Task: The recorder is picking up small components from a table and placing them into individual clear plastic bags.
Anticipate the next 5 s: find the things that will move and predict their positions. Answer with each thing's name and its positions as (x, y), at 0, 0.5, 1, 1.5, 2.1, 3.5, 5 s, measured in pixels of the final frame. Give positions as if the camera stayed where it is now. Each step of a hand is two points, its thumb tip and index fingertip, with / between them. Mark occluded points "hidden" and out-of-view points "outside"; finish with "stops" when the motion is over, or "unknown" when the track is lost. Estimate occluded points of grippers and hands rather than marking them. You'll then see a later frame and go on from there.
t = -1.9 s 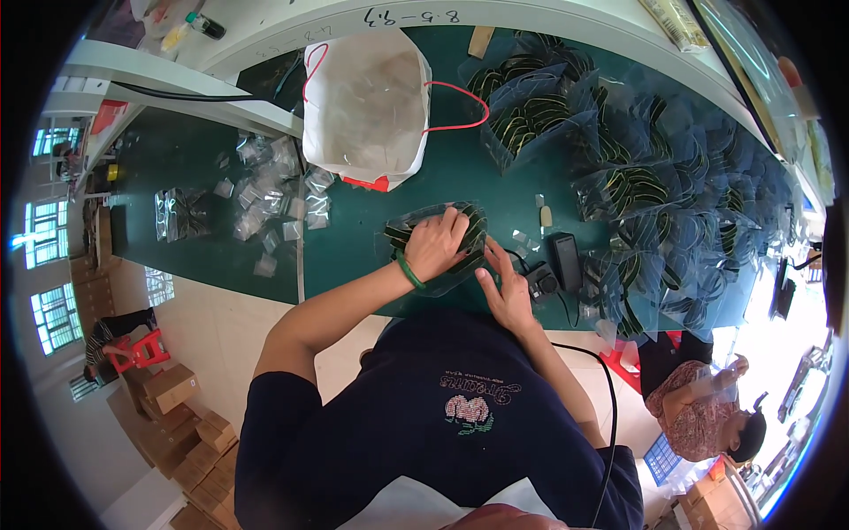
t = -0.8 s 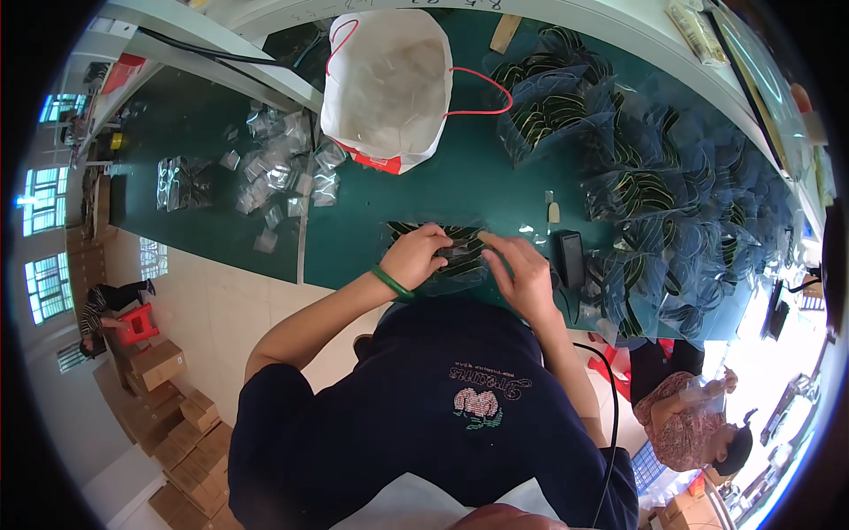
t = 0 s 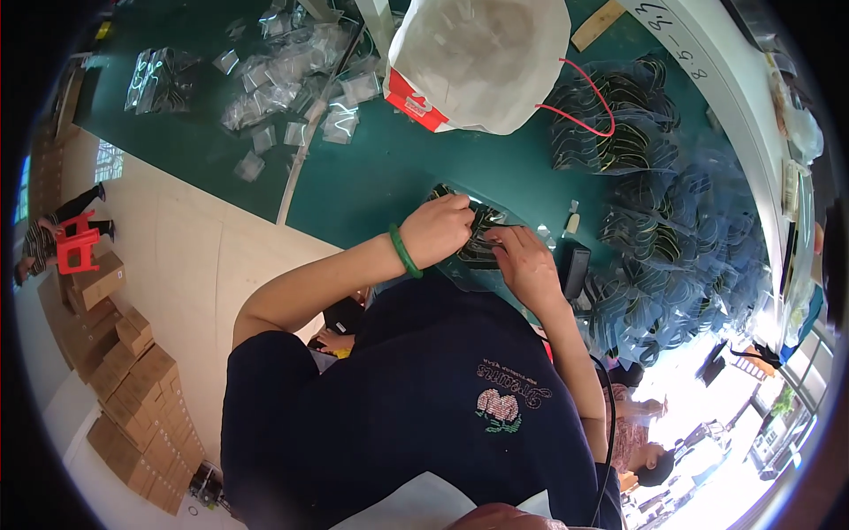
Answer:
clear bag of black and yellow strips: (474, 233) (476, 235) (465, 227) (459, 227) (471, 228) (464, 189) (460, 179)
left hand: (456, 239)/(459, 234) (459, 242)/(459, 238) (456, 258)/(454, 250) (456, 259)/(462, 241) (469, 249)/(464, 241) (452, 243)/(465, 234) (449, 246)/(452, 237)
right hand: (499, 250)/(494, 237) (495, 251)/(490, 234) (498, 253)/(494, 240) (496, 254)/(488, 240) (503, 255)/(499, 248) (489, 237)/(490, 226) (482, 240)/(472, 226)

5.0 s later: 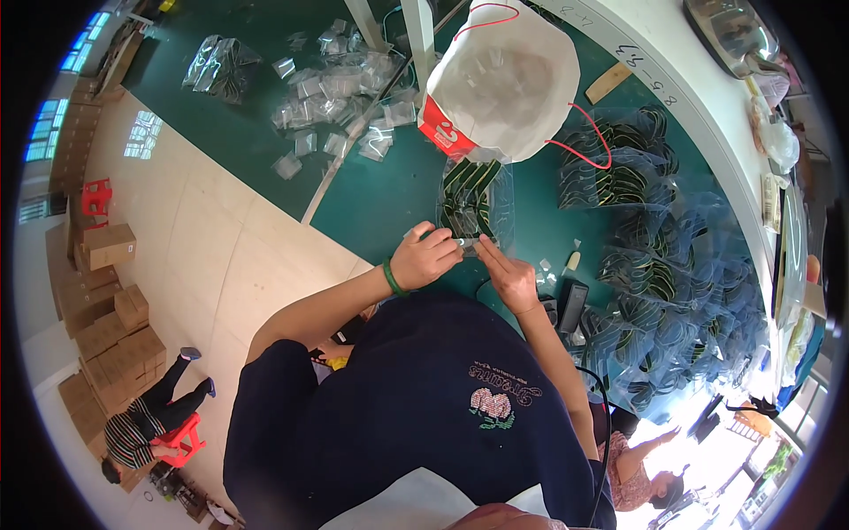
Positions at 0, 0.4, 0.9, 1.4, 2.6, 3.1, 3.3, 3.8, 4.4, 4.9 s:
clear bag of black and yellow strips: (474, 203) (476, 200) (508, 224) (512, 216) (515, 214) (519, 212) (521, 212) (515, 209) (505, 211) (508, 240)
left hand: (456, 261)/(461, 252) (416, 182)/(436, 150) (443, 250)/(463, 243) (472, 231)/(478, 224) (461, 239)/(469, 236) (466, 240)/(474, 235) (467, 240)/(474, 234) (467, 247)/(469, 240) (436, 217)/(451, 190) (481, 230)/(484, 213)
right hand: (487, 262)/(479, 246) (444, 244)/(444, 221) (532, 259)/(521, 239) (489, 263)/(491, 247) (483, 258)/(484, 250) (485, 256)/(486, 245) (483, 252)/(485, 244) (485, 255)/(490, 250) (460, 249)/(474, 222) (527, 278)/(538, 267)

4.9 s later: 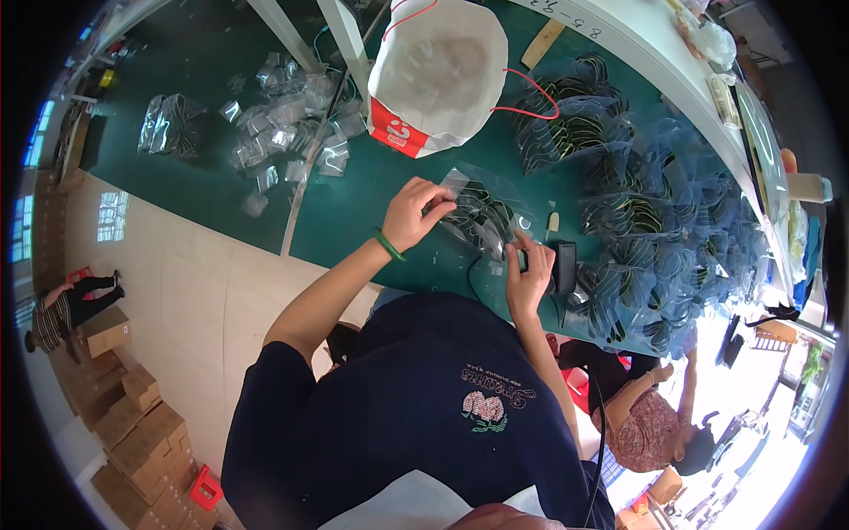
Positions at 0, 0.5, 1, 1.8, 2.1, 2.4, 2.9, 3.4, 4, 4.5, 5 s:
clear bag of black and yellow strips: (483, 215) (486, 209) (487, 210) (459, 187) (454, 220) (449, 221) (443, 223) (443, 218) (452, 222) (442, 222) (437, 211)
left hand: (454, 211)/(453, 195) (457, 234)/(474, 218) (452, 234)/(472, 217) (482, 239)/(461, 202) (434, 243)/(446, 224) (433, 243)/(440, 212) (451, 260)/(447, 223) (450, 256)/(444, 222) (444, 255)/(427, 210) (432, 254)/(430, 216) (427, 241)/(427, 209)
right hand: (512, 247)/(519, 234) (475, 251)/(481, 229) (478, 254)/(480, 233) (484, 250)/(481, 220) (497, 251)/(497, 214) (469, 217)/(470, 181) (465, 250)/(455, 218) (466, 249)/(451, 223) (458, 242)/(452, 225) (441, 229)/(438, 219) (430, 219)/(430, 210)

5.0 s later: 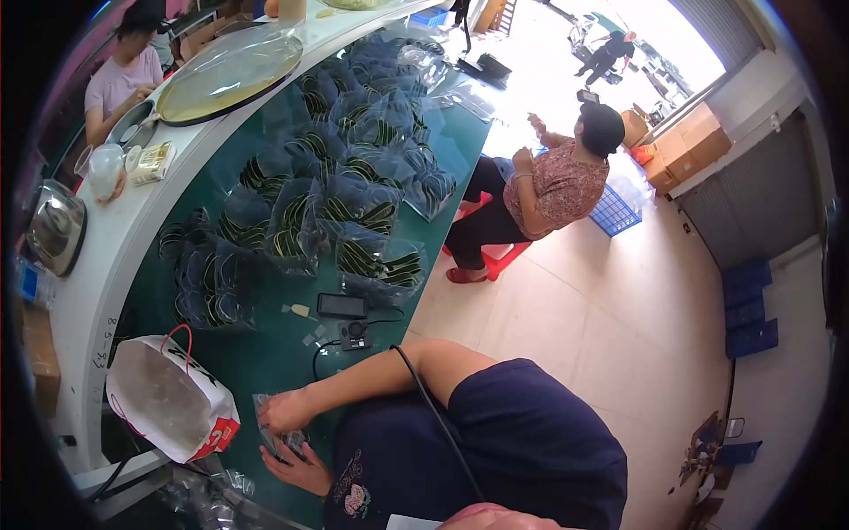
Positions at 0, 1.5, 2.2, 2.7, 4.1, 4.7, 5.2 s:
clear bag of black and yellow strips: (280, 427) (274, 491) outside outside hidden hidden hidden
clear bag of black and yellow strips: hidden (202, 332) (202, 332) (202, 332) (264, 413) (255, 411) (255, 411)
left hand: (301, 444)/(274, 439) (323, 465)/(283, 475) outside outside (223, 494)/(216, 497) (267, 443)/(265, 424) (277, 428)/(269, 421)
right hand: (288, 429)/(281, 428) (313, 393)/(308, 392) (306, 411)/(300, 412) (229, 318)/(219, 309) (305, 413)/(296, 412) (281, 417)/(277, 412) (297, 408)/(273, 386)

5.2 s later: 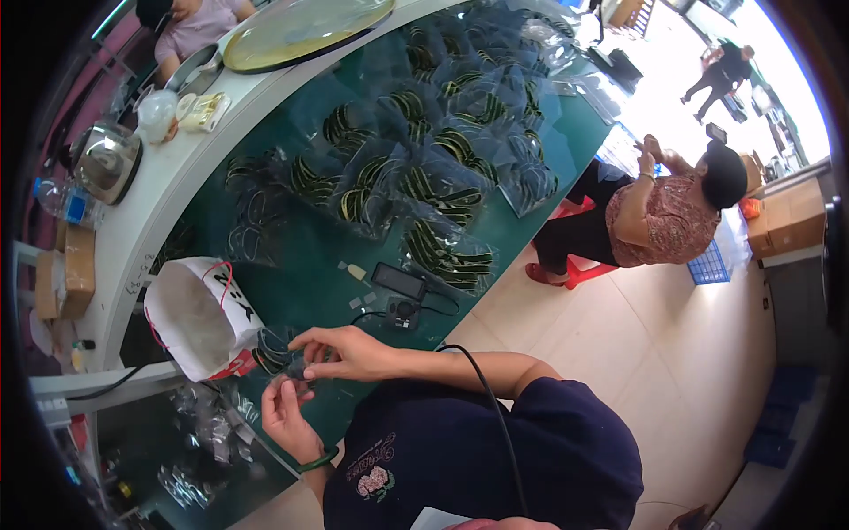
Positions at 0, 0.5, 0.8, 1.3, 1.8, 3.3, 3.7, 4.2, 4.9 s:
clear bag of black and yellow strips: (276, 352) (276, 352) (276, 352) (276, 352) (276, 352) (335, 388) (334, 388) (333, 392) (341, 386)
small clear plastic pouch: (292, 384) (309, 362) (301, 374) (324, 363) (331, 362) (328, 365) (327, 373) (327, 407) (334, 404)
left hand: (286, 383)/(283, 373) (294, 365)/(292, 353) (286, 373)/(284, 357) (304, 376)/(300, 360) (316, 370)/(310, 348) (328, 405)/(328, 399) (335, 408)/(332, 399) (327, 415)/(322, 407) (342, 423)/(329, 414)
right hand: (310, 375)/(296, 345) (322, 351)/(311, 329) (325, 376)/(322, 363) (340, 365)/(332, 342) (341, 385)/(329, 369) (340, 384)/(314, 378) (344, 384)/(318, 379) (332, 400)/(318, 397) (334, 396)/(330, 392)

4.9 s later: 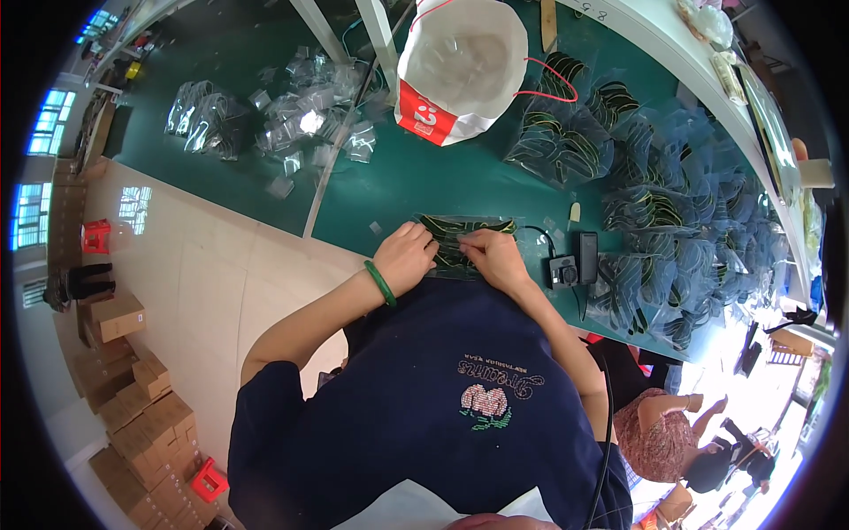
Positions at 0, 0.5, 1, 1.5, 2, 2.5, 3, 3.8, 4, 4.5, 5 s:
clear bag of black and yellow strips: (464, 245) (463, 244) (467, 239) (464, 242) (465, 243) (462, 241) (466, 239) (466, 235) (468, 233) (471, 230) (467, 225)
left hand: (432, 267)/(434, 248) (431, 267)/(431, 250) (445, 250)/(451, 237) (444, 263)/(449, 249) (441, 261)/(449, 244) (447, 257)/(440, 250) (441, 244)/(436, 246) (433, 249)/(435, 242) (426, 247)/(431, 241) (433, 252)/(442, 243) (442, 250)/(446, 244)
right hand: (464, 247)/(461, 240) (460, 252)/(458, 244) (471, 258)/(470, 241) (481, 251)/(480, 240) (481, 257)/(473, 254) (478, 254)/(475, 253) (479, 253)/(471, 243) (449, 242)/(464, 234) (449, 241)/(463, 235) (449, 244)/(469, 235) (465, 250)/(469, 244)

